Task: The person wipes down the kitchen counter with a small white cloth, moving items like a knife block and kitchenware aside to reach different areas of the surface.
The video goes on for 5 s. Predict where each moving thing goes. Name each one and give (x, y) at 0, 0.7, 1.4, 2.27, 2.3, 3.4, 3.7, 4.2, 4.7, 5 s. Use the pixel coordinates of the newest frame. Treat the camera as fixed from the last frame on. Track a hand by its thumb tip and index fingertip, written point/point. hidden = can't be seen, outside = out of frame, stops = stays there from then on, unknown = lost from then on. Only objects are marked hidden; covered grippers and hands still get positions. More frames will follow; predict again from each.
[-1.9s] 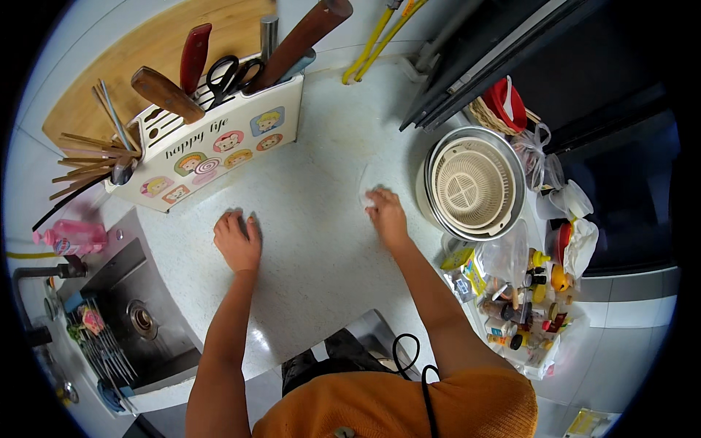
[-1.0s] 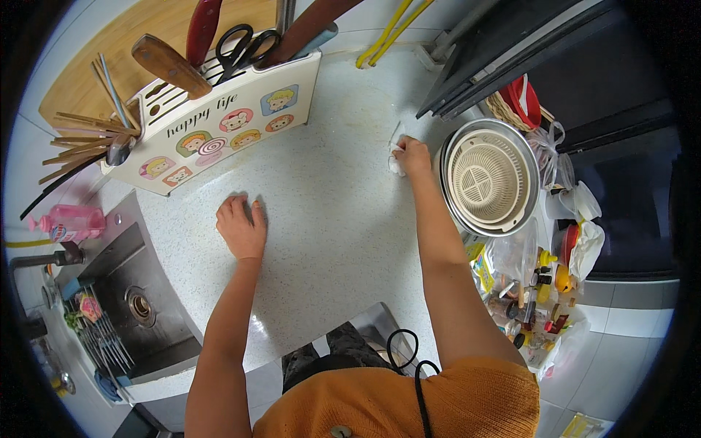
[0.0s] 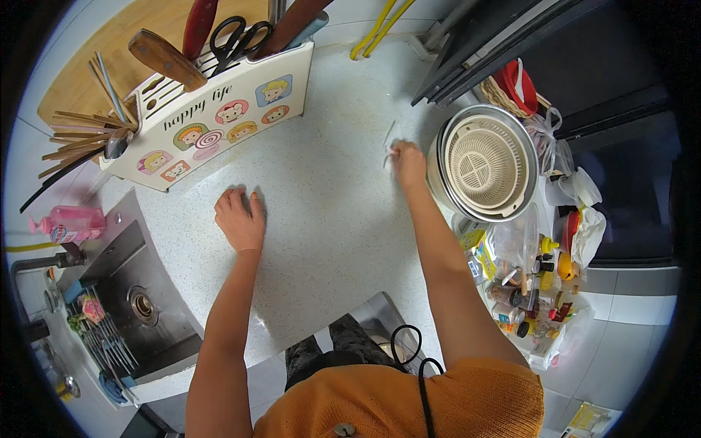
small white cloth: (391, 147) (392, 141) (362, 169) (344, 147) (345, 139) (341, 113) (402, 104) (316, 118) (420, 257) (465, 323)
left hand: (254, 196)/(242, 190) (254, 195)/(243, 190) (255, 196)/(243, 190) (253, 196)/(242, 191) (254, 195)/(242, 190) (250, 199)/(238, 194) (251, 200)/(240, 193) (247, 196)/(237, 192) (235, 214)/(234, 209) (235, 305)/(237, 296)
right hand: (396, 155)/(394, 152) (393, 153)/(391, 145) (360, 198)/(360, 177) (345, 175)/(341, 156) (343, 169)/(340, 151) (341, 141)/(344, 122) (381, 116)/(391, 106) (302, 146)/(306, 128) (395, 274)/(409, 261) (445, 322)/(457, 318)

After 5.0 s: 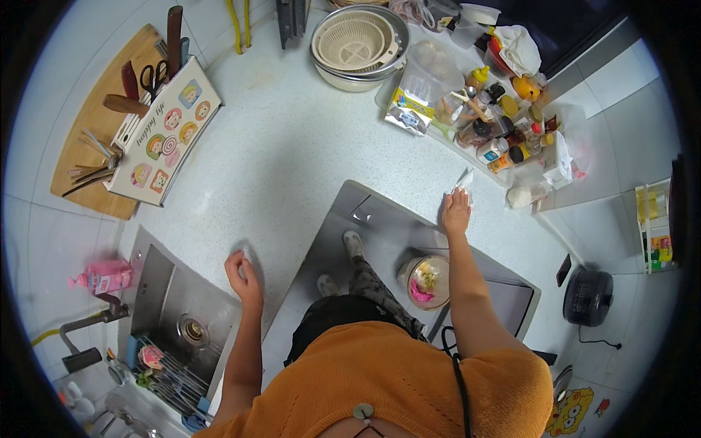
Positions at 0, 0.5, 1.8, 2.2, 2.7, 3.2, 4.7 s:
small white cloth: (463, 186) (350, 131) (348, 121) (394, 147) (366, 136) (363, 137) (343, 92)
stack of metal basins and beige colanders: (358, 47) (358, 47) (358, 47) (358, 47) (358, 47) (353, 47) (211, 153)
left hand: (242, 261)/(241, 254) (274, 287)/(271, 278) (276, 280)/(267, 269) (304, 156)/(297, 150) (336, 86)/(329, 91) (337, 90)/(333, 95) (304, 123)/(301, 128)
right hand: (444, 195)/(454, 187) (339, 156)/(347, 140) (343, 141)/(346, 125) (388, 168)/(390, 152) (368, 167)/(368, 147) (365, 169)/(364, 146) (327, 115)/(323, 97)

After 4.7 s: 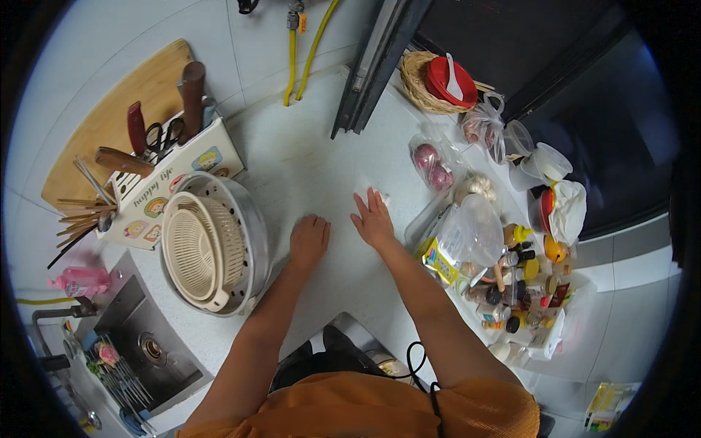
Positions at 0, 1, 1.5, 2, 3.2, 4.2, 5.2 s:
small white cloth: (378, 198) (355, 154) (354, 145) (388, 105) (365, 237) (366, 249) (395, 161)
clear bag of red onions: (433, 163) (433, 163) (433, 163) (433, 163) (433, 163) (396, 168) (311, 196)
left hand: (325, 227)/(320, 229) (312, 216)/(308, 218) (308, 217)/(306, 220) (308, 223)/(306, 225) (320, 196)/(316, 194) (363, 181)/(360, 183) (299, 227)/(291, 205)
right hand: (352, 216)/(356, 194) (339, 174)/(340, 161) (342, 163)/(342, 152) (377, 113)/(380, 103) (356, 264)/(363, 246) (362, 276)/(363, 258) (383, 181)/(386, 163)

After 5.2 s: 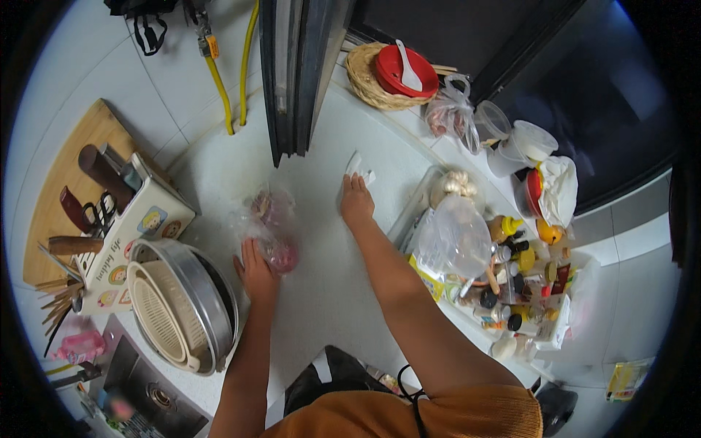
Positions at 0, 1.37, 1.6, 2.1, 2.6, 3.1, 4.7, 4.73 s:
small white cloth: (358, 171) (382, 155) (380, 116) (391, 121) (436, 154) (415, 147) (370, 223) (369, 228)
right hand: (349, 195)/(348, 174) (393, 151)/(392, 148) (372, 125)/(374, 118) (378, 123)/(380, 114) (421, 157)/(428, 152) (403, 157)/(407, 151) (344, 250)/(355, 243) (342, 256)/(352, 248)

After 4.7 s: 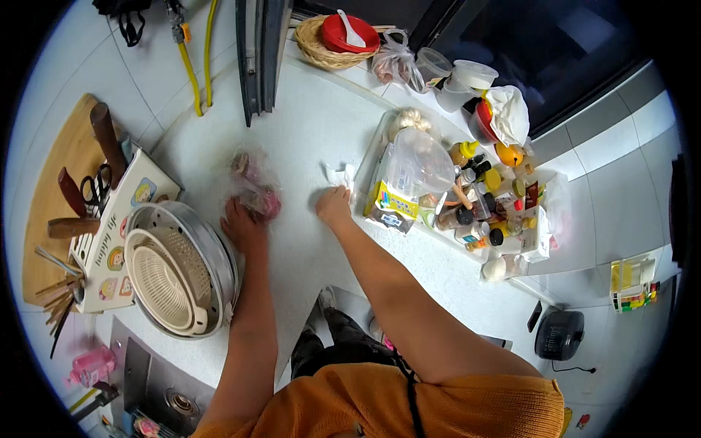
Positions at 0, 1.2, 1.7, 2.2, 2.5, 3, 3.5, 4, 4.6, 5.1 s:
small white cloth: (340, 176) (344, 163) (361, 132) (321, 193) (354, 151) (349, 161) (371, 132) (359, 102) (370, 103) (353, 104)
left hand: (252, 214)/(238, 201) (253, 214)/(234, 205) (252, 215)/(234, 207) (251, 214)/(235, 201) (248, 217)/(233, 205) (250, 217)/(236, 202) (248, 222)/(232, 208) (254, 220)/(230, 218) (247, 222)/(230, 216) (249, 219)/(228, 213)
right hand: (320, 206)/(328, 199) (319, 185)/(338, 171) (343, 154)/(349, 149) (314, 223)/(322, 208) (330, 170)/(343, 164) (322, 179)/(338, 172) (340, 139)/(358, 139) (342, 106)/(352, 107) (356, 109)/(362, 112) (337, 114)/(344, 112)

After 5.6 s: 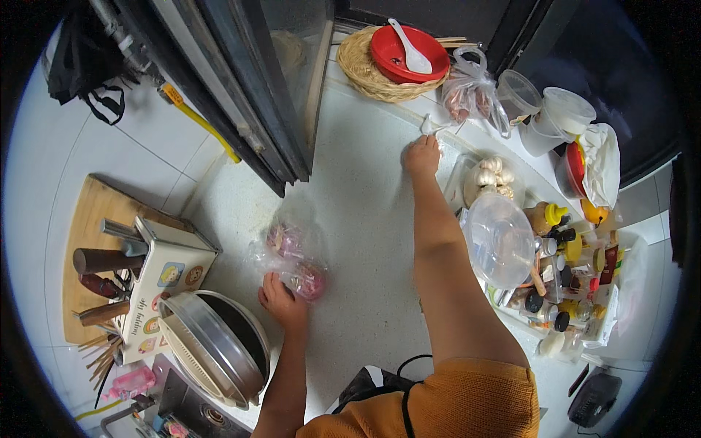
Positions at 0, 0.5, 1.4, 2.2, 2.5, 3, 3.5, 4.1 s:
small white cloth: (433, 130) (425, 166) (411, 147) (390, 258) (399, 314) (427, 319) (416, 307) (417, 311)
clear bag of red onions: (294, 257) (294, 257) (294, 257) (294, 257) (294, 257) (312, 250) (362, 228) (373, 211)
left hand: (296, 286)/(274, 275) (293, 283)/(277, 268) (294, 286)/(277, 272) (285, 269)/(276, 259) (287, 268)/(278, 259) (355, 259)/(333, 243) (393, 248)/(371, 219) (377, 213)/(329, 196)
right hand: (414, 146)/(420, 143) (407, 190)/(415, 181) (397, 169)/(406, 155) (369, 293)/(386, 269) (407, 348)/(401, 329) (431, 348)/(427, 332) (425, 338)/(421, 318) (427, 338)/(423, 320)

